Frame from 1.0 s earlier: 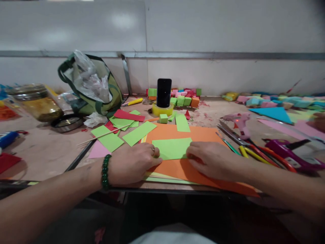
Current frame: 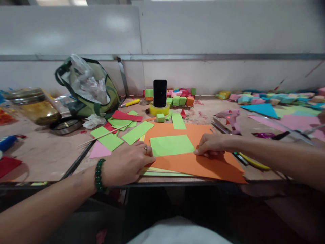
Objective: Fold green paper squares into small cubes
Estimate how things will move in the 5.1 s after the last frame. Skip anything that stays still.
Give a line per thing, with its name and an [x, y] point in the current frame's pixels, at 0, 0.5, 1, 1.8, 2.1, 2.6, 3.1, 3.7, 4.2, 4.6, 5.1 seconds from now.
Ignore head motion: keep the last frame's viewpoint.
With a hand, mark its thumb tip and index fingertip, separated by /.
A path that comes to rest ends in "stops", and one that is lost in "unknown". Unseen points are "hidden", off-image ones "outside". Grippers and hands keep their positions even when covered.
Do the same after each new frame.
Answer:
light green paper square: [172, 146] [172, 146] [174, 144] [169, 120] [170, 131] [172, 133] [176, 139] stops
left hand: [149, 165]/[152, 166] [144, 164]/[154, 164] [172, 161]/[166, 153] [167, 123]/[171, 125] [164, 118]/[164, 124] [166, 122]/[166, 129] [161, 123]/[164, 120] [176, 155]/[174, 152] [180, 159]/[181, 149] [181, 165]/[177, 156] [185, 180]/[179, 154]
right hand: [193, 154]/[207, 156] [203, 145]/[213, 149] [193, 154]/[181, 149] [171, 115]/[175, 120] [170, 121]/[182, 125] [172, 114]/[178, 124] [170, 122]/[179, 128] [173, 127]/[180, 131] stops

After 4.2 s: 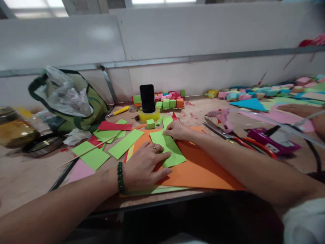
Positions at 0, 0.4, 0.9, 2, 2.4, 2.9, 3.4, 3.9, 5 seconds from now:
left hand: [172, 170]/[173, 157] [174, 177]/[170, 166] [179, 195]/[172, 163] [171, 164]/[171, 162] [169, 166]/[163, 165] [172, 174]/[163, 165] [172, 175]/[164, 164] [171, 176]/[164, 168] [171, 173]/[166, 168]
right hand: [164, 133]/[170, 137] [164, 133]/[170, 137] [164, 133]/[169, 137] [163, 133]/[168, 136] [164, 134]/[161, 131] [155, 150]/[163, 138] [148, 139]/[161, 136] [147, 143]/[161, 135] [150, 145]/[162, 136]

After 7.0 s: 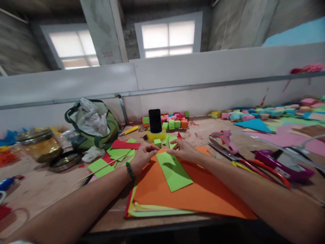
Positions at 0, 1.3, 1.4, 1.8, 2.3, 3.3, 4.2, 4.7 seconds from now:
light green paper square: [174, 170] [148, 160] [150, 163] [161, 166] [161, 159] [157, 152] [164, 149] [167, 148]
right hand: [167, 151]/[170, 144] [167, 151]/[171, 152] [167, 153]/[172, 154] [168, 147]/[172, 148] [167, 148]/[167, 139] [166, 144]/[173, 139] [171, 143]/[170, 140] [173, 148]/[171, 145]

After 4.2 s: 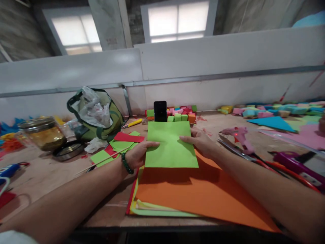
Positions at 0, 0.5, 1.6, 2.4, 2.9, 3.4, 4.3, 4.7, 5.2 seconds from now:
light green paper square: [171, 144] [174, 144] [174, 143] [178, 166] [180, 169] [178, 167] [174, 163] [173, 160] [193, 177]
left hand: [160, 145]/[166, 143] [157, 148]/[164, 144] [165, 146]/[165, 146] [158, 182]/[163, 184] [172, 172]/[168, 145] [174, 175]/[170, 154] [161, 139]/[164, 153] [166, 160]/[171, 145] [157, 173]/[181, 171]
right hand: [179, 139]/[177, 135] [181, 144]/[179, 141] [193, 118]/[186, 121] unknown

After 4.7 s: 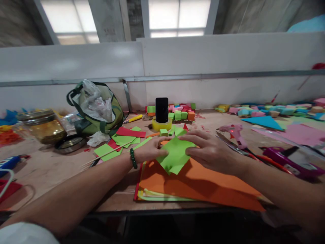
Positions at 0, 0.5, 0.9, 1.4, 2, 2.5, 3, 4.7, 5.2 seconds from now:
light green paper square: [176, 153] [193, 168] [191, 158] [193, 159] [194, 155] [195, 166] [193, 159] [191, 160] [193, 162]
left hand: [170, 153]/[173, 140] [161, 165]/[183, 163] [174, 157]/[174, 141] [175, 164]/[178, 167] [180, 160]/[186, 157] [176, 172]/[182, 174] [176, 165]/[173, 170] [189, 185]/[190, 174] [172, 176]/[160, 177]
right hand: [192, 151]/[189, 156] [219, 183]/[209, 176] [212, 159]/[211, 142] [228, 174]/[214, 176] [217, 162]/[209, 146] [223, 175]/[208, 174] [213, 167]/[206, 163] [209, 175]/[196, 171] [242, 184]/[224, 182]

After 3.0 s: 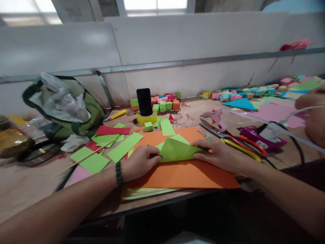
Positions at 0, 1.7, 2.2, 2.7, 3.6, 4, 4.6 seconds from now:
light green paper square: [177, 149] [176, 149] [178, 151] [180, 146] [179, 162] [180, 166] [177, 152]
left hand: [161, 157]/[159, 163] [173, 175]/[175, 164] [157, 169]/[145, 172] [161, 160]/[166, 152] [163, 166]/[163, 167] [161, 167]/[164, 169] [159, 157]/[149, 165]
right hand: [195, 154]/[190, 151] [193, 162]/[181, 160] [221, 165]/[207, 166] [190, 158]/[187, 130] [207, 175]/[192, 167] [210, 168]/[202, 170] [200, 155]/[196, 150]

